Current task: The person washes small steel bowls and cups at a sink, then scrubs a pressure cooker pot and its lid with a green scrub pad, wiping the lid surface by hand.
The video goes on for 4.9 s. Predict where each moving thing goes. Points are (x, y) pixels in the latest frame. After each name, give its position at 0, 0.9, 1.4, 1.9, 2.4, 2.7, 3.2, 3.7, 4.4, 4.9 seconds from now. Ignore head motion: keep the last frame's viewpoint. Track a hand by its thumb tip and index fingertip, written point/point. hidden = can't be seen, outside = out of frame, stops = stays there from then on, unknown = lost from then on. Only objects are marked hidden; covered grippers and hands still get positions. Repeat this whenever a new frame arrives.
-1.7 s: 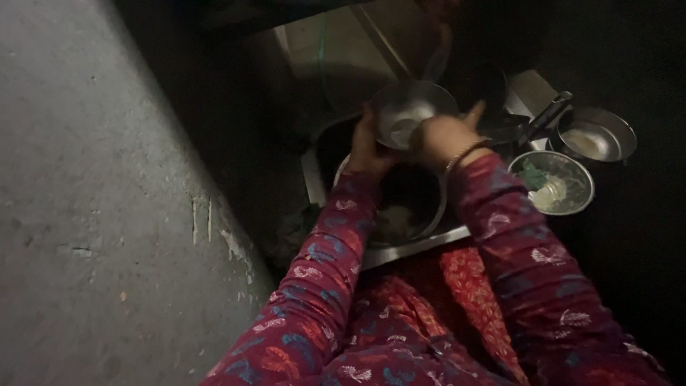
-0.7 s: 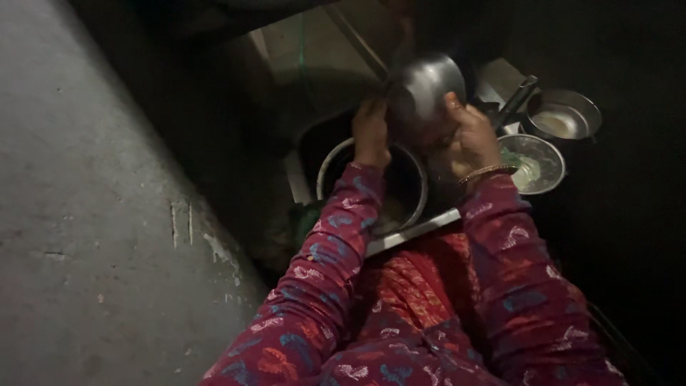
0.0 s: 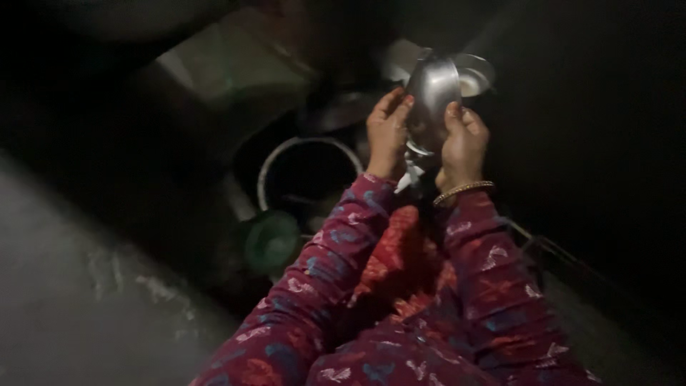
smooth steel bowl: (433, 99) (594, 234) (564, 296) (542, 321) (547, 289) (547, 289) hidden hidden hidden hidden
green scrub pad: (427, 136) (427, 136) (427, 136) (427, 136) (427, 136) (427, 136) (427, 136) (427, 136) (417, 124) hidden
left hand: (410, 100)/(405, 89) (557, 193)/(558, 202) (578, 258)/(555, 280) (578, 264)/(555, 286) (595, 215)/(594, 241) (582, 191)/(600, 219) (515, 159)/(520, 163) (434, 136)/(438, 132) (404, 120)/(412, 127) (388, 118)/(398, 125)
right hand: (453, 103)/(442, 106) (591, 234)/(572, 228) (578, 271)/(546, 259) (573, 274)/(552, 262) (589, 245)/(570, 230) (597, 226)/(580, 217) (532, 171)/(529, 166) (443, 138)/(441, 133) (403, 122)/(400, 130) (396, 117)/(400, 137)

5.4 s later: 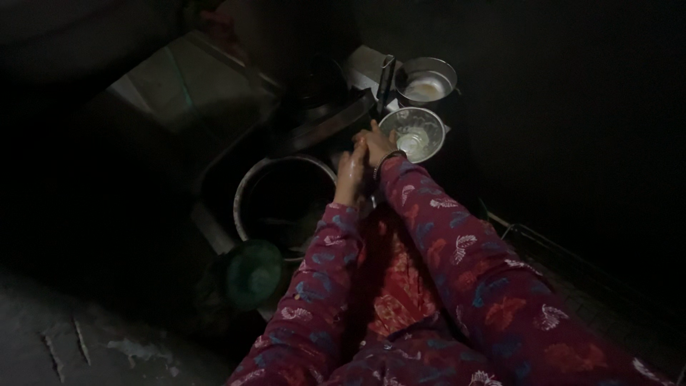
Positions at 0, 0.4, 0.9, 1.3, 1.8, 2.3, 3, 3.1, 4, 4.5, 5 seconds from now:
ribbed steel bowl with rim: (412, 135) (405, 135) (350, 141) (278, 129) (257, 125) (261, 123) (256, 121) (258, 124) (255, 129) (259, 137) (240, 144)
left hand: (358, 139)/(369, 148) (357, 139)/(368, 152) (334, 112)/(343, 107) (267, 91)/(257, 88) (263, 93)/(251, 82) (258, 95)/(247, 96) (269, 107)/(258, 96) (278, 114)/(270, 103) (288, 124)/(271, 102) (257, 111)/(240, 108) (205, 99)/(219, 122)
right hand: (355, 149)/(356, 141) (381, 157)/(385, 153) (354, 107)/(356, 111) (298, 104)/(292, 101) (280, 118)/(269, 104) (278, 112)/(272, 105) (289, 127)/(277, 112) (291, 126)/(279, 112) (299, 123)/(288, 114) (304, 130)/(295, 120) (285, 133)/(274, 135)

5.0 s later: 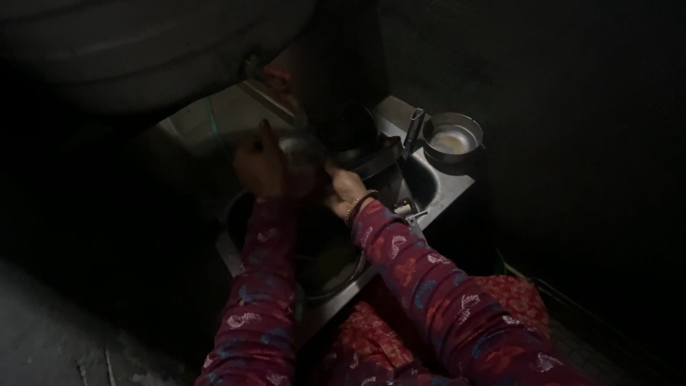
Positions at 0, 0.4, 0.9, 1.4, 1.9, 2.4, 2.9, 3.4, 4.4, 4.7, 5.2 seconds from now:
ribbed steel bowl with rim: (302, 163) (318, 169) (311, 161) (314, 163) (316, 161) (327, 153) (330, 148) (332, 145) (321, 149) (319, 153) (310, 162)
left hand: (268, 123)/(274, 144) (318, 167)/(304, 170) (322, 173)/(313, 171) (321, 173)/(315, 170) (316, 172)/(312, 168) (345, 178)/(349, 174) (333, 183)/(339, 168) (328, 179)/(332, 168) (336, 180)/(336, 168) (338, 176)/(334, 165) (318, 144)/(318, 141)
right hand: (329, 160)/(318, 161) (329, 158)/(313, 159) (335, 150)/(335, 144) (339, 148)/(336, 141) (341, 144)/(341, 135) (356, 136)/(353, 131) (346, 155)/(333, 153) (354, 144)/(344, 147) (342, 145)/(330, 155) (336, 145)/(328, 146) (336, 152)/(328, 155)

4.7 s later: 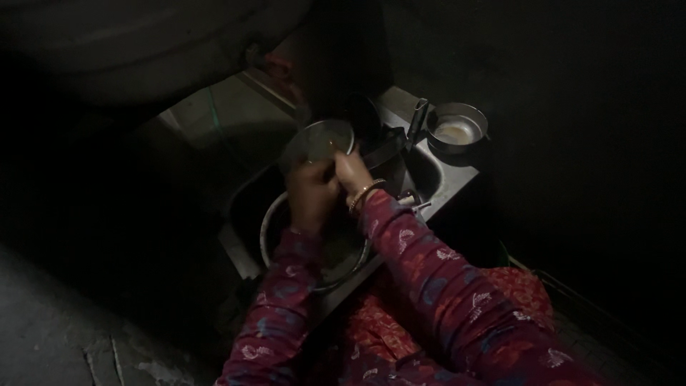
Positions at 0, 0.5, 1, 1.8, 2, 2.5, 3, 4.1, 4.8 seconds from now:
ribbed steel bowl with rim: (318, 149) (309, 158) (318, 163) (303, 153) (298, 149) (317, 163) (325, 154) (321, 146) (317, 164)
left hand: (338, 173)/(334, 162) (318, 140)/(318, 137) (322, 152)/(318, 143) (292, 152)/(297, 146) (296, 164)/(288, 151) (301, 145)/(297, 142) (338, 140)/(333, 128) (296, 132)/(292, 124) (307, 144)/(297, 163)
right hand: (336, 141)/(328, 142) (336, 148)/(328, 151) (344, 149)/(341, 154) (336, 146)/(331, 154) (331, 153)/(319, 156) (338, 154)/(329, 150) (337, 167)/(331, 148) (341, 152)/(336, 146) (339, 146)/(319, 154)

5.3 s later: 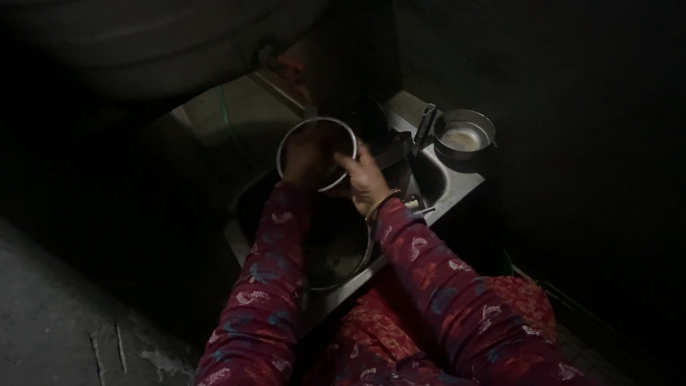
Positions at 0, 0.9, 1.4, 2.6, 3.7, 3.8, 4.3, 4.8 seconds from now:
ribbed steel bowl with rim: (316, 154) (327, 140) (319, 124) (393, 154) (401, 156) (404, 158) (429, 149) (376, 136)
left hand: (328, 142)/(324, 144) (300, 95)/(289, 86) (297, 60)/(292, 55) (416, 152)/(420, 155) (416, 139)/(416, 140) (426, 149)/(426, 148) (416, 150)/(422, 138) (357, 134)/(363, 131)
right hand: (338, 158)/(345, 140) (341, 137)/(352, 126) (337, 119)/(347, 111) (427, 145)/(422, 139) (447, 143)/(420, 150) (451, 141)/(423, 152) (458, 139)/(423, 133) (432, 116)/(423, 114)

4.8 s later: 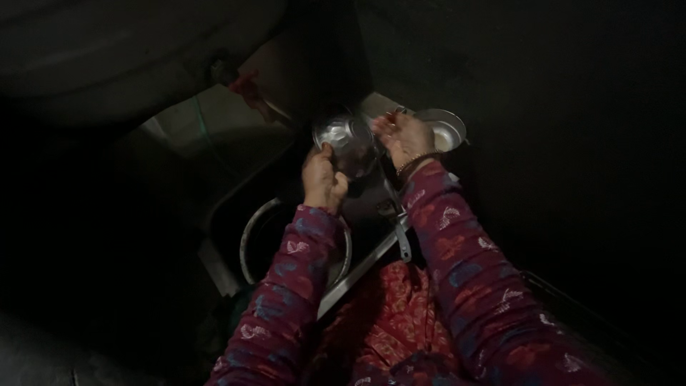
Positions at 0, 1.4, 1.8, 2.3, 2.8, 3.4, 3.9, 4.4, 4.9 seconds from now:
ribbed steel bowl with rim: (345, 143) (378, 155) (435, 153) (536, 220) hidden hidden hidden hidden hidden
left hand: (326, 142)/(332, 138) (349, 148)/(347, 146) (430, 147)/(417, 133) (530, 216)/(516, 202) (583, 260)/(562, 268) (595, 266)/(576, 274) (599, 265)/(581, 270) (524, 205)/(515, 200) (447, 169)/(444, 169)
right hand: (399, 120)/(390, 118) (408, 146)/(405, 142) (456, 151)/(456, 148) (555, 213)/(555, 213) (570, 271)/(563, 270) (570, 272)/(545, 265) (582, 272)/(555, 267) (518, 211)/(509, 205) (444, 178)/(439, 172)

